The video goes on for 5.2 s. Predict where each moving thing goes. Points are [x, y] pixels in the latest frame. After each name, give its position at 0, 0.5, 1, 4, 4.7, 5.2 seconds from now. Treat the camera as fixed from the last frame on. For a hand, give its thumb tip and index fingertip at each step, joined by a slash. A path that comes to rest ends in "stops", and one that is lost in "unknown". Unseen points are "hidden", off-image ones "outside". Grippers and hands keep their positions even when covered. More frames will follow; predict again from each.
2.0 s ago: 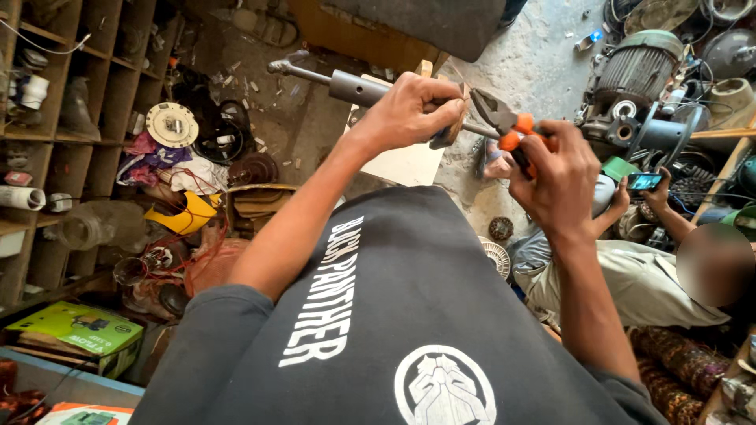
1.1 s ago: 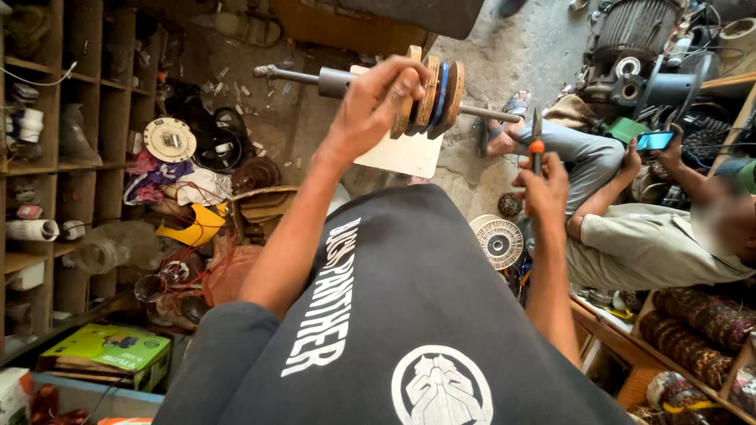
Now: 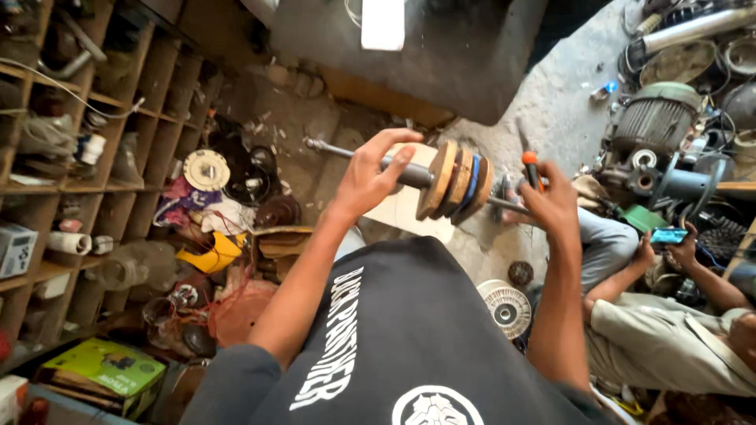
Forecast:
orange-handled pliers: [530, 165] [453, 50] [419, 51] stops
coil-winding spindle with wooden discs and crank: [456, 184] [433, 152] [420, 119] [459, 75] [465, 185] [456, 185]
steel wrench: hidden hidden hidden hidden [487, 221] [477, 205]
left hand: [408, 150]/[411, 142] [369, 139]/[365, 149] [371, 125]/[366, 134] [382, 4]/outside [305, 150]/[323, 156] [317, 153]/[327, 150]
right hand: [521, 187]/[529, 176] [460, 85]/[470, 61] [498, 157]/[506, 159] outside [482, 244]/[489, 241] [467, 229]/[478, 221]

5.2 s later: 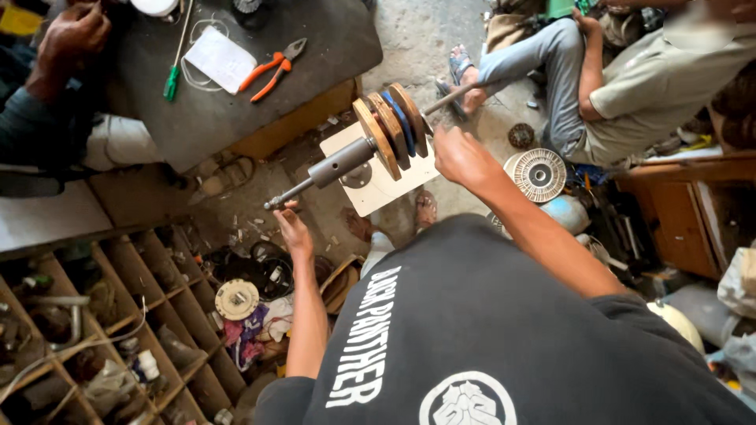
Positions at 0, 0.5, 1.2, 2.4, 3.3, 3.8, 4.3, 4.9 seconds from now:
steel wrench: [428, 125] [430, 143] [434, 131] [408, 95] [414, 79] [437, 139] [414, 68] [435, 90]
metal hex nut: hidden hidden hidden [428, 124] [400, 81] [427, 110] [419, 98] [424, 115]
left hand: [286, 211]/[292, 202] [288, 224]/[303, 234] [290, 221]/[305, 230] stops
right hand: [439, 150]/[441, 135] [434, 154]/[436, 140] [440, 158]/[446, 157] [384, 96]/[394, 84] [452, 106]/[445, 83] [444, 165]/[435, 158] [443, 15]/[435, 23] [447, 76]/[439, 73]

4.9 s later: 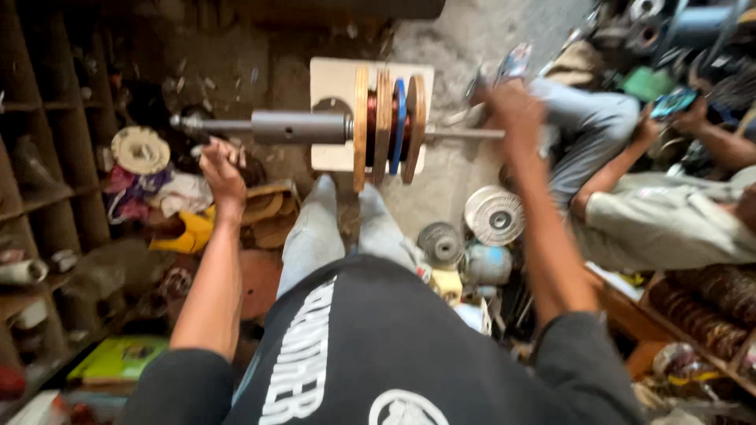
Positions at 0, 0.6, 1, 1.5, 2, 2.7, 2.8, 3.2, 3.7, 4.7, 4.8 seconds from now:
coil-winding spindle with wooden discs and crank: [389, 128] [382, 131] [362, 124] [362, 121] [381, 87] [389, 91] [389, 86] [398, 95] [395, 95] [347, 84] [348, 91]
steel wrench: [457, 116] [436, 174] [421, 162] [408, 152] [404, 165] stops
left hand: [213, 143]/[223, 157] [207, 150]/[226, 153] [203, 143]/[222, 122] [368, 214]/[375, 215] [434, 139]/[446, 114] [447, 130]/[446, 113] [440, 133]/[445, 112] [449, 131]/[452, 106] [449, 132]/[447, 119] [436, 115]/[437, 104] [437, 108]/[429, 99]
right hand: [483, 104]/[477, 95] [436, 204]/[435, 199] [415, 174]/[420, 166] [409, 156]/[417, 142] [475, 152]/[480, 142] [456, 128]/[453, 116] [468, 118]/[458, 110] [503, 87]/[467, 103] [521, 103]/[477, 105] [473, 75]/[445, 117] [490, 58]/[447, 105]

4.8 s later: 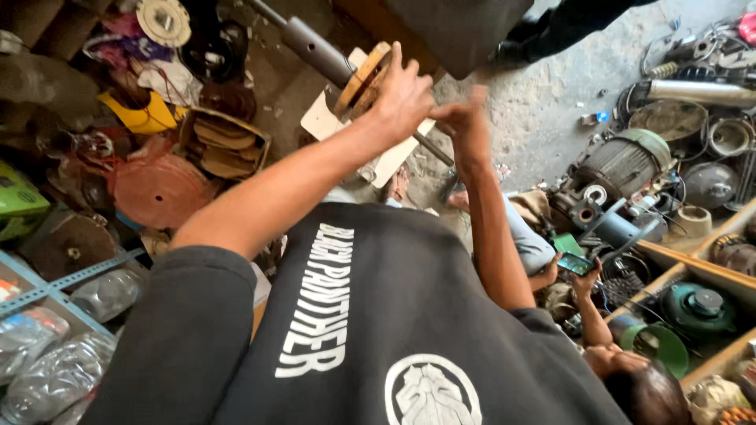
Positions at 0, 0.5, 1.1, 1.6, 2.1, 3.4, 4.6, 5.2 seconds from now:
left hand: [421, 110]/[419, 103] [436, 108]/[426, 97] [422, 110]/[429, 104] [423, 118]/[424, 113] [414, 119]/[417, 113] [423, 113]/[426, 110] stops
right hand: [473, 98]/[428, 118] [456, 99]/[415, 130] [447, 102]/[430, 128] [450, 125]/[432, 139] [456, 113]/[433, 144] [440, 117]/[440, 137] [438, 146]/[449, 131] [439, 151]/[450, 129]

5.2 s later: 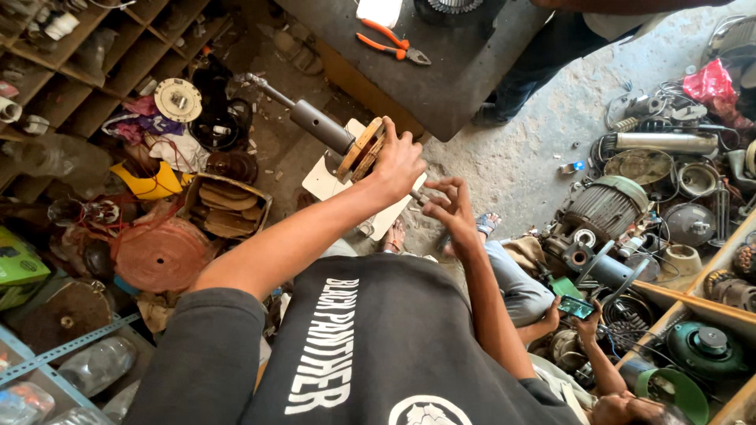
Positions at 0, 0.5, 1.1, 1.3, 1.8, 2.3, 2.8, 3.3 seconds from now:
metal hex nut: [423, 199] [423, 200] [424, 202] [426, 203] [430, 204] [431, 206] [436, 208] [438, 210]
right hand: [428, 204]/[437, 185] [425, 207]/[425, 198] [430, 195]/[420, 199] [436, 202]/[431, 193] [431, 205]/[432, 198] [428, 212]/[433, 196] [427, 215]/[435, 194] [436, 205]/[428, 201]

